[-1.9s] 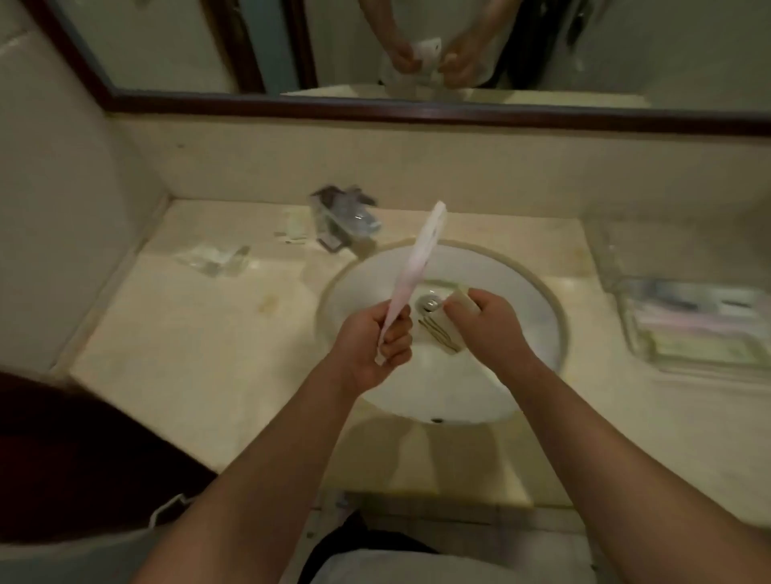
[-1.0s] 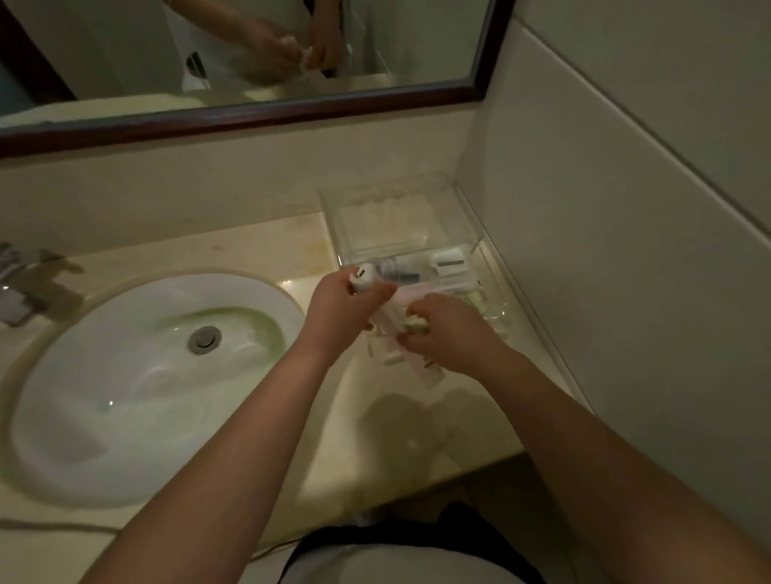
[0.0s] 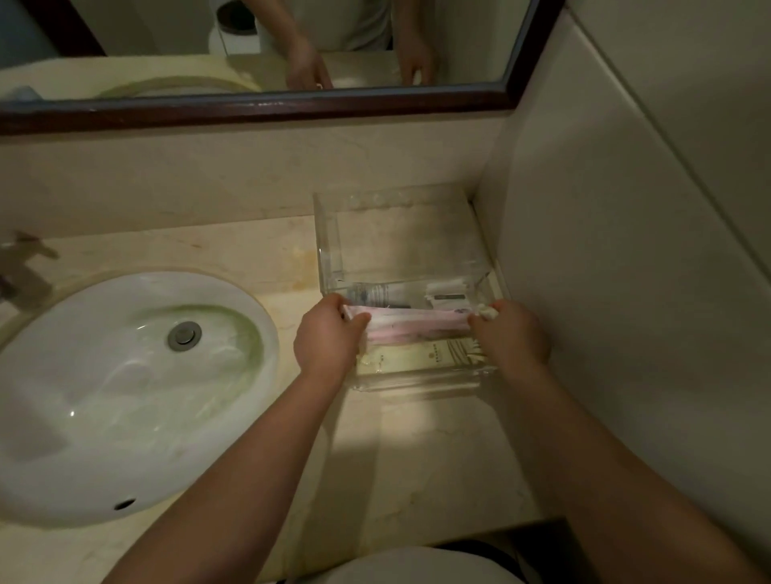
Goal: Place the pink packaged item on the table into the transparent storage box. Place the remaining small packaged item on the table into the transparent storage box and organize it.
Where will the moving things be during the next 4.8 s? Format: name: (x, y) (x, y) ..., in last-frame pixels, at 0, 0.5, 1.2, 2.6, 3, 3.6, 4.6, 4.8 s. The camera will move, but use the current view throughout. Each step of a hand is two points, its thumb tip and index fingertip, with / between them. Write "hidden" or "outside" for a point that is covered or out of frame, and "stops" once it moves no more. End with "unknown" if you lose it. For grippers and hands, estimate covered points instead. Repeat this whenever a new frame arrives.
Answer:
cream sachet with stripes: (484, 331) (491, 334) (460, 345) stops
left hand: (363, 313)/(348, 308) (388, 335)/(393, 317) (397, 356)/(415, 331) (441, 382)/(442, 343) (405, 381)/(410, 340) outside outside outside
right hand: (473, 314)/(484, 319) (495, 304)/(507, 311) (477, 336)/(477, 338) (449, 369)/(460, 335) (437, 374)/(449, 338) (99, 422)/(104, 371) outside outside

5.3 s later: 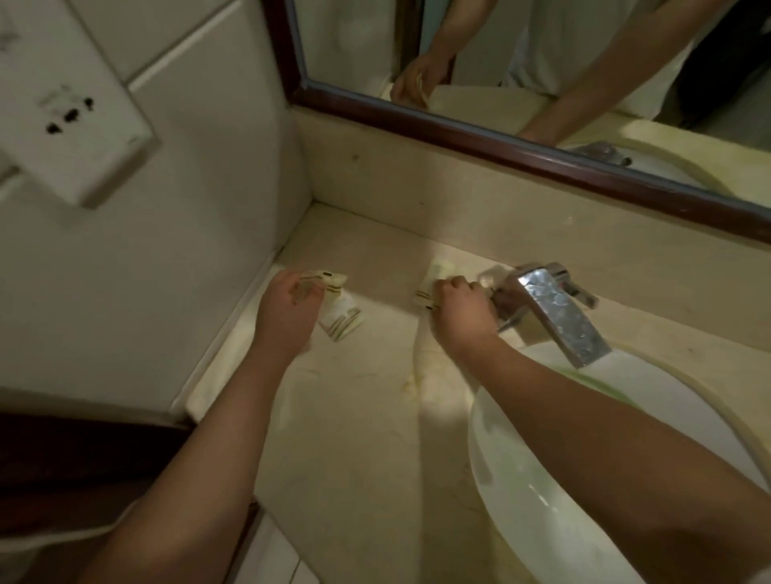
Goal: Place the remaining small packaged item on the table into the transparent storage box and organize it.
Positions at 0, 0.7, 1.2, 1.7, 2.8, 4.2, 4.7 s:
cream striped sachets with black mark: (333, 301) (341, 313) (427, 366) outside outside outside outside
cream sachet with stripes: (435, 285) (407, 368) (482, 405) outside outside outside outside
left hand: (319, 282)/(321, 277) (338, 310)/(334, 308) (429, 352)/(429, 356) outside outside outside outside
right hand: (442, 306)/(442, 291) (418, 362)/(419, 384) (501, 416)/(495, 411) outside outside outside outside

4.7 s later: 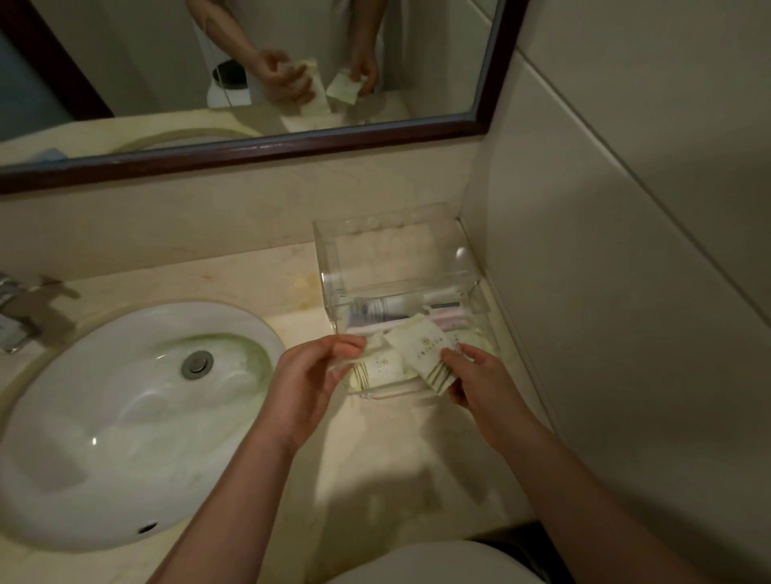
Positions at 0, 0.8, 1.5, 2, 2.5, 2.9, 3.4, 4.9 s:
cream striped sachets with black mark: (379, 365) (360, 361) (383, 355) (404, 357) (397, 358) stops
cream sachet with stripes: (425, 350) (400, 333) (500, 351) (461, 347) (444, 349) stops
transparent lidded storage box: (407, 301) (407, 301) (407, 301) (407, 301) (407, 301) (407, 301) (407, 301) (402, 275)
left hand: (345, 342)/(359, 351) (350, 374)/(377, 331) (361, 332)/(363, 348) (394, 363)/(397, 338) (385, 386)/(396, 361) (391, 386)/(399, 361) (402, 392)/(386, 348) (357, 310)/(312, 310)
right hand: (441, 353)/(433, 355) (398, 352)/(394, 342) (480, 364)/(487, 381) (452, 351)/(444, 365) (446, 364)/(439, 342) (448, 361)/(434, 345) (451, 366)/(448, 332) (436, 282)/(477, 278)

